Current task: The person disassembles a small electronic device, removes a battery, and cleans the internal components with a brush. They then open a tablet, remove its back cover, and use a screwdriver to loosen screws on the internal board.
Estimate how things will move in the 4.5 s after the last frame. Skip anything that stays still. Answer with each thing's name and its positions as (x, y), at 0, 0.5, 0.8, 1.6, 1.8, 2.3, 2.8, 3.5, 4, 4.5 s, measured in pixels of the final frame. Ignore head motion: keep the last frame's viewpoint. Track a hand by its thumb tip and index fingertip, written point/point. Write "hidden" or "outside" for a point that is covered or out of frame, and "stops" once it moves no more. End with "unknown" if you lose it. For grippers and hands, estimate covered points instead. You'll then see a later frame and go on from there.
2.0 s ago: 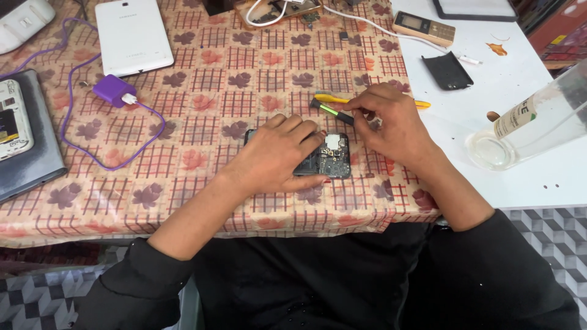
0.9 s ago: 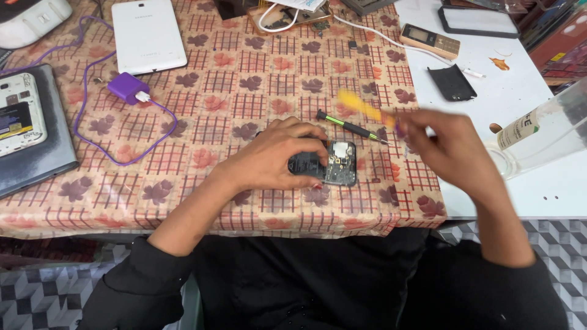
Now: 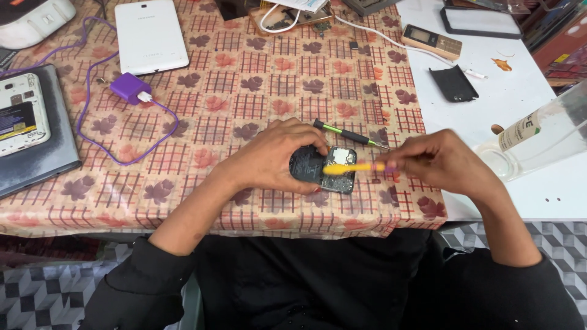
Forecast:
yellow and purple toothbrush: (387, 166) (390, 170) (399, 176) (383, 177) (403, 176) (393, 158) (387, 148) (401, 152) (401, 165) (390, 168)
left hand: (312, 195)/(318, 156) (314, 189)/(320, 147) (313, 190)/(325, 157) (312, 190)/(322, 160) (310, 190)/(320, 160) (311, 189)/(328, 124) (312, 187)/(326, 117) (311, 190)/(323, 157) stops
right hand: (394, 167)/(383, 159) (400, 172)/(387, 162) (413, 179)/(400, 167) (399, 181)/(386, 168) (419, 177)/(402, 166) (407, 160)/(390, 151) (394, 148)/(384, 140) (414, 152)/(404, 143) (416, 168)/(400, 159) (405, 168)/(387, 162)

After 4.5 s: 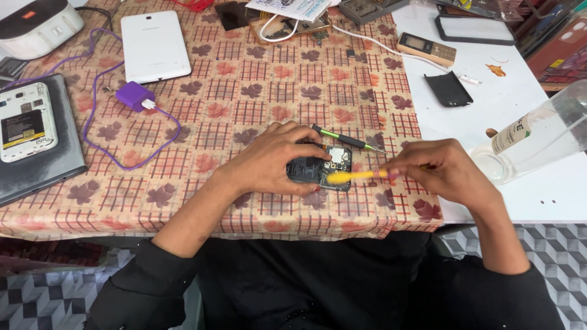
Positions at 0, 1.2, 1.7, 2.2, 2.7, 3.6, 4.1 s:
yellow and purple toothbrush: (388, 172) (395, 124) stops
left hand: (310, 194)/(322, 162) (316, 195)/(321, 150) (318, 194)/(321, 149) (319, 192)/(323, 152) (320, 191)/(322, 155) (321, 192)/(322, 150) (324, 193)/(326, 162)
right hand: (403, 172)/(386, 166) (417, 145)/(402, 121) (417, 147)/(402, 121) (417, 146)/(402, 122) (417, 147)/(403, 122) (417, 147)/(403, 123) (360, 190)/(353, 154)

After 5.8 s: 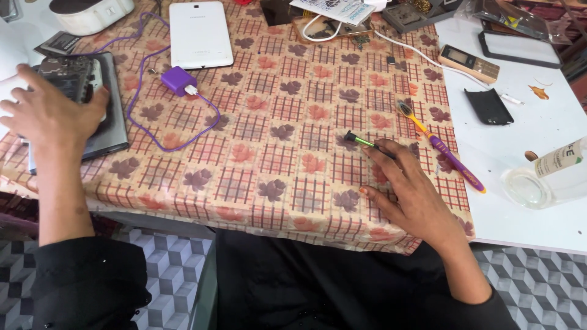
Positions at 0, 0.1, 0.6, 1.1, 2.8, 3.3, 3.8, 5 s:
green and black screwdriver: (374, 146) (374, 146) (374, 146) (374, 146) (396, 140) (412, 140) (448, 141) (525, 170)
opened black smartphone: (64, 81) (76, 81) (118, 45) (189, 31) (181, 34) stops
Samsung tablet body: (96, 128) (96, 128) (96, 128) (96, 128) hidden (68, 105) hidden (369, 124)
grey tablet back cover: (96, 128) (96, 128) (96, 128) (96, 128) hidden (68, 105) hidden (369, 124)
left hand: (105, 92)/(6, 53) (110, 91)/(20, 52) (159, 66)/(66, 10) (216, 43)/outside unknown
right hand: (365, 192)/(369, 148) (365, 193)/(368, 149) (362, 193)/(363, 154) (362, 188)/(365, 157) (411, 169)/(407, 155) (432, 163)/(433, 148) (467, 162)/(467, 153) (365, 206)/(403, 137)

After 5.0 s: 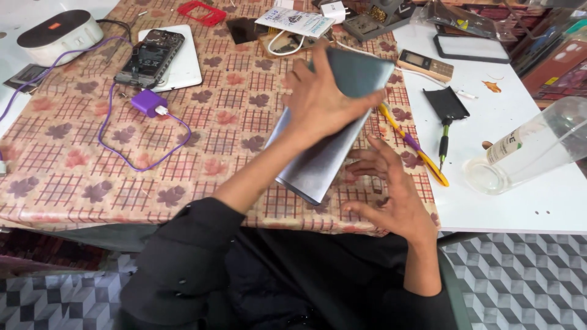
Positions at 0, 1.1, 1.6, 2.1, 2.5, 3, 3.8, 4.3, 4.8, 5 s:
Samsung tablet body: (328, 128) (309, 143) (318, 148) (320, 150) (320, 149) (319, 150) (319, 152) (318, 155) stops
grey tablet back cover: (328, 128) (309, 143) (318, 148) (320, 150) (320, 149) (319, 150) (319, 152) (318, 155) stops
left hand: (379, 97)/(321, 42) (297, 93)/(278, 94) (277, 87)/(265, 100) (256, 105)/(260, 99) (256, 99)/(255, 98) (275, 93)/(271, 92) (266, 80)/(254, 71) (313, 92)/(312, 86) (318, 97)/(309, 97) (320, 96)/(313, 92)
right hand: (343, 207)/(371, 138) (346, 198)/(339, 170) (364, 194)/(351, 170) (377, 176)/(361, 160) (371, 174)/(360, 161) (338, 210)/(341, 169) (301, 210)/(318, 167) (293, 214)/(314, 170) (291, 218)/(311, 172) (295, 227)/(308, 179)

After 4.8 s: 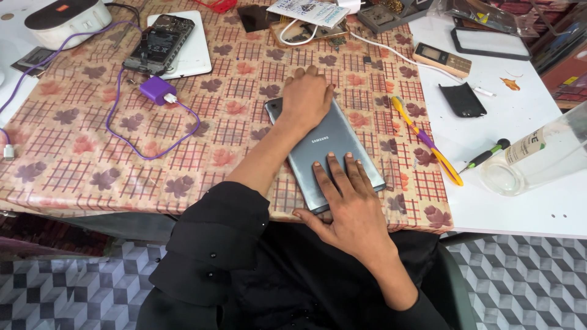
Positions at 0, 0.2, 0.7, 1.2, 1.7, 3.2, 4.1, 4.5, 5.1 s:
Samsung tablet body: (324, 148) (323, 150) (309, 160) (308, 162) (300, 157) (282, 167) (294, 168) (298, 167) (300, 168)
grey tablet back cover: (324, 148) (323, 150) (309, 160) (308, 162) (300, 157) (282, 167) (294, 168) (298, 167) (300, 168)
left hand: (328, 90)/(318, 90) (330, 89)/(323, 85) (343, 104)/(340, 102) (346, 100)/(340, 100) (335, 110)/(334, 100) (332, 198)/(353, 163) (260, 226)/(264, 153) (263, 222)/(240, 139) (261, 219)/(233, 133)
right hand: (298, 212)/(320, 166) (301, 221)/(316, 174) (314, 225)/(333, 195) (327, 232)/(352, 190) (315, 222)/(331, 213) (365, 184)/(367, 173) (371, 190)/(370, 173) (367, 194)/(368, 170) (312, 119)/(329, 115)

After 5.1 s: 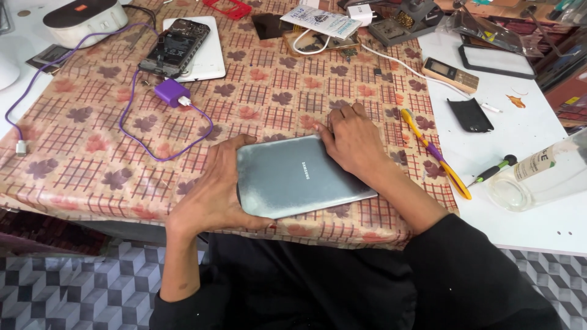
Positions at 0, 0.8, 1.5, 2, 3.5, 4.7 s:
grey tablet back cover: (306, 175) (310, 172) (312, 167) (309, 74) (310, 80) (99, 105)
left hand: (266, 224)/(242, 138) (271, 221)/(247, 129) (274, 221)/(248, 130) (257, 155)/(202, 103) (303, 218)/(297, 162) (84, 154)/(91, 142)
right hand: (319, 127)/(336, 123) (334, 117)/(342, 131) (341, 109)/(353, 126) (373, 86)/(376, 66) (375, 85)/(375, 70) (367, 116)/(356, 93)

